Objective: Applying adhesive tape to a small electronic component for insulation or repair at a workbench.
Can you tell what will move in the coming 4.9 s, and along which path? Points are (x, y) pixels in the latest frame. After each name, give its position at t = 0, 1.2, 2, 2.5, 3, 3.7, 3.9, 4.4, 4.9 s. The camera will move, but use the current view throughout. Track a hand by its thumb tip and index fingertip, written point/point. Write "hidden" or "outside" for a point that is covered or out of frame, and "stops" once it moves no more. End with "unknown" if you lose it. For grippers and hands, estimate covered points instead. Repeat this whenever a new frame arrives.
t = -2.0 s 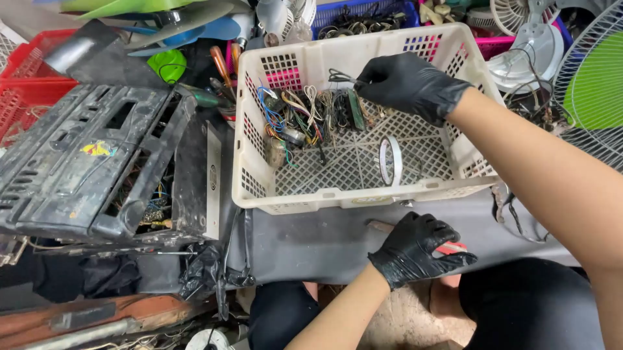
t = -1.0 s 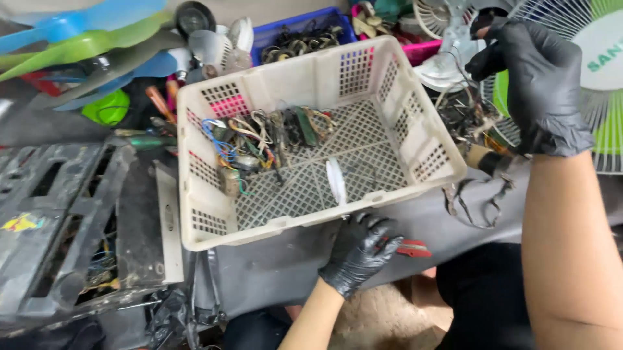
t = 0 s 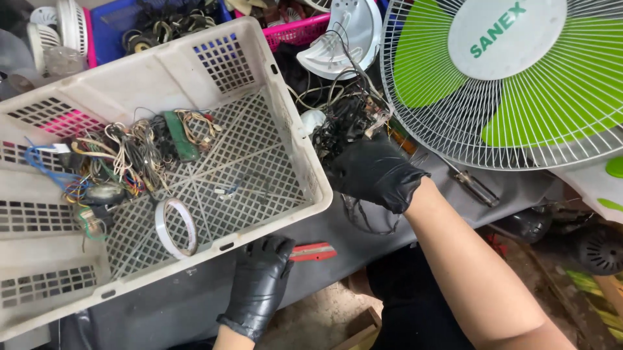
tangle of dark wires with small circuit board: (352, 122) (353, 122) (403, 102) (418, 127) stops
white lamp socket with cream cord: (311, 122) (311, 122) (311, 122) (311, 122) (311, 122) (305, 152) (304, 170) (302, 181) (307, 147)
left hand: (289, 261)/(292, 242) (301, 261)/(304, 259) (316, 266)/(321, 262) (314, 267)/(319, 261) (307, 268)/(310, 266) (306, 272)/(310, 265) (302, 269)/(315, 259) (302, 269)/(314, 259) (299, 267)/(306, 259)
right hand: (327, 175)/(340, 180) (385, 90)/(378, 90) (448, 73)/(452, 63) (339, 106)/(321, 85) (328, 118)/(323, 111) (355, 68)/(358, 51) (351, 92)/(354, 85) (368, 94)/(347, 79) (319, 108)/(310, 113)

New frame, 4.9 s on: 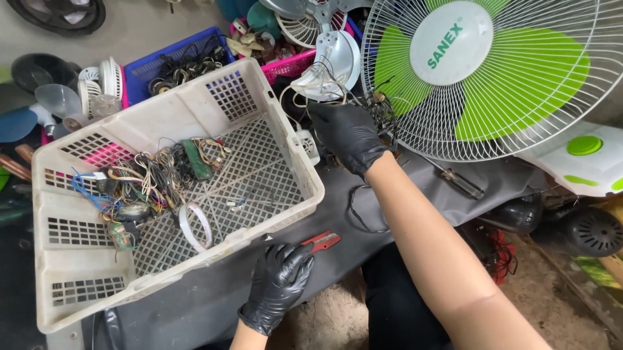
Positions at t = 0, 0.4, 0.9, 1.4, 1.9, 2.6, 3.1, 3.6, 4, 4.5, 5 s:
white lamp socket with cream cord: (308, 146) (312, 126) (317, 97) (334, 115) (337, 193) (331, 193) stops
thin gray wire: hidden hidden hidden hidden hidden hidden hidden (314, 109) (325, 105) (310, 162) (238, 250)
left hand: (308, 255)/(313, 246) (308, 255)/(315, 246) (300, 250)/(303, 240) (297, 246)/(301, 238) (305, 249)/(310, 240) (305, 248)/(309, 241) (304, 252)/(309, 245) (304, 253)/(308, 248) (300, 256)/(306, 253) (297, 263)/(300, 253) (260, 285)/(259, 276)
right hand: (316, 115)/(309, 121) (298, 152)/(289, 122) (318, 94)/(329, 78) (339, 112)/(338, 92) (339, 181)/(318, 135) (285, 146)/(278, 134) (296, 143)/(296, 133) (310, 95)/(307, 105) (333, 83)/(327, 74) (318, 154)/(303, 150) (235, 272)/(255, 268)

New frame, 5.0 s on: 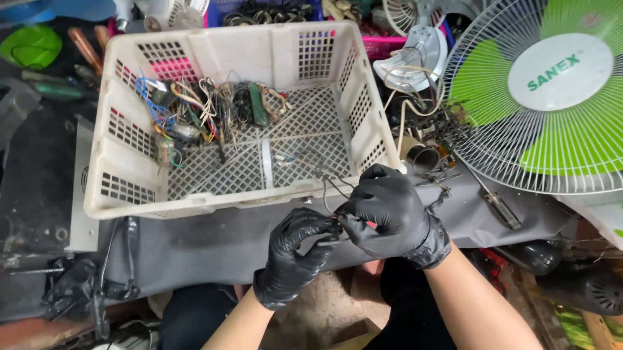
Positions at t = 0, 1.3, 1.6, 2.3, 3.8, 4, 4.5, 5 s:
thin gray wire: (333, 194) (318, 198) (295, 190) (282, 203) (302, 211) stops
left hand: (339, 235)/(339, 227) (225, 201)/(240, 225) (279, 212)/(286, 212) (283, 214)/(282, 203) (294, 213)/(297, 210) (297, 211)/(300, 211) (309, 221)/(308, 226) (305, 222)/(304, 227)
right hand: (340, 212)/(348, 217) (395, 139)/(382, 153) (321, 193)/(319, 199) (298, 214)/(290, 212) (309, 199)/(313, 203) (311, 199)/(317, 200) (314, 192)/(314, 179) (310, 212)/(309, 203)

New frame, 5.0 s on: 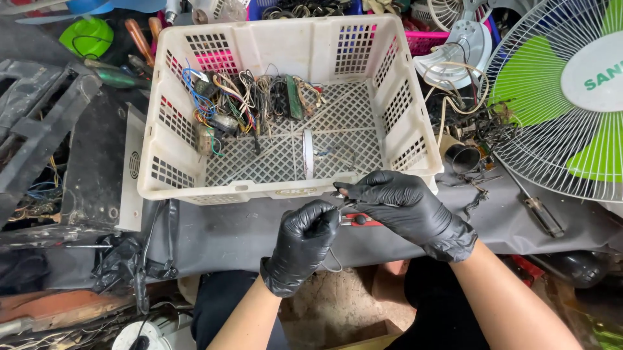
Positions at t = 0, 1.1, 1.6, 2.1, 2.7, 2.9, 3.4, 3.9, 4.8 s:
thin gray wire: (344, 205) (355, 198) (349, 211) (346, 213) (339, 197) (335, 200) (328, 195) (319, 197) (337, 209)
left hand: (341, 216)/(341, 220) (331, 198)/(333, 218) (341, 213)/(339, 230) (339, 205)/(343, 218) (331, 205)/(333, 221) (320, 209)/(325, 225) (310, 199)/(319, 209) (311, 203)/(322, 212) (323, 206)/(332, 201)
right hand: (349, 204)/(348, 196) (384, 170)/(382, 168) (356, 219)/(349, 208) (346, 209)/(344, 222) (347, 196)/(336, 193) (359, 200)/(356, 209) (340, 202)/(332, 209) (314, 207)/(310, 194) (336, 197)/(327, 188)

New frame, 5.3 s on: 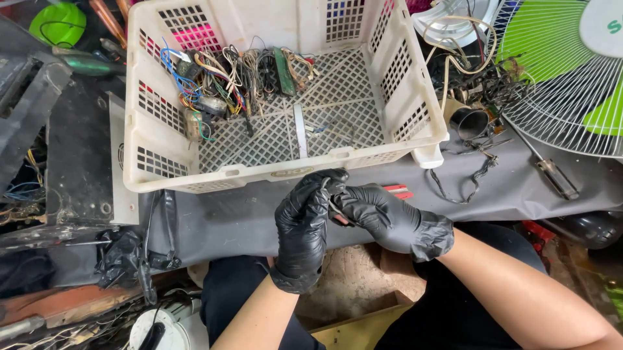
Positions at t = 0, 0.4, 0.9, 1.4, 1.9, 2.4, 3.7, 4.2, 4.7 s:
thin gray wire: (333, 199) (330, 196) (323, 193) (327, 184) (327, 191) (322, 195) (329, 204) (333, 193) (332, 200)
left hand: (332, 186)/(334, 173) (332, 186)/(325, 172) (324, 185)/(315, 177) (348, 187)/(338, 173) (334, 175)/(330, 167) (331, 173)/(332, 160) (349, 182)/(353, 173) (349, 195)/(347, 179) (350, 205)/(341, 199)
right hand: (329, 183)/(321, 184) (323, 187)/(317, 195) (322, 205)/(321, 221) (341, 205)/(347, 224) (331, 204)/(340, 226) (330, 198)/(350, 226) (347, 213)/(374, 239) (351, 206)/(368, 231) (346, 220)/(366, 239)

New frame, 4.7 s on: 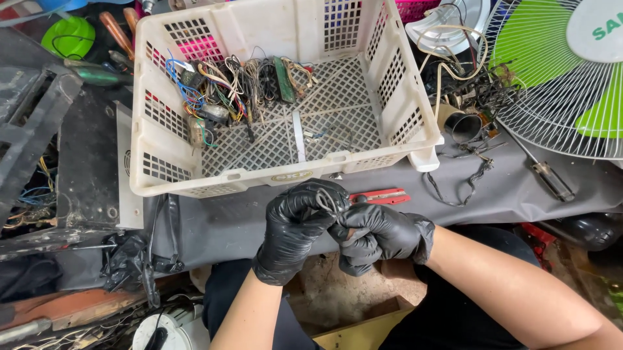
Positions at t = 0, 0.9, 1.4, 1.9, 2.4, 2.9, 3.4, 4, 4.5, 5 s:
thin gray wire: (328, 204) (319, 183) (322, 180) (317, 192) (305, 185) (319, 173) (312, 177) (340, 178) (370, 197) (357, 190)
left hand: (345, 209)/(336, 203) (330, 189)/(329, 181) (330, 185)/(327, 174) (320, 186)/(323, 177) (310, 184)/(310, 176) (329, 185)/(333, 184) (316, 184)/(329, 177) (332, 193)/(335, 189) (370, 214)/(374, 207) (359, 200)/(364, 210)
right hand: (342, 224)/(361, 242) (333, 205)/(339, 224) (330, 209)/(328, 229) (328, 202)/(331, 223) (323, 201)/(330, 227) (328, 196)/(330, 210) (329, 188)/(330, 211) (382, 153)/(351, 149) (369, 176)/(384, 201) (357, 167)/(358, 188)

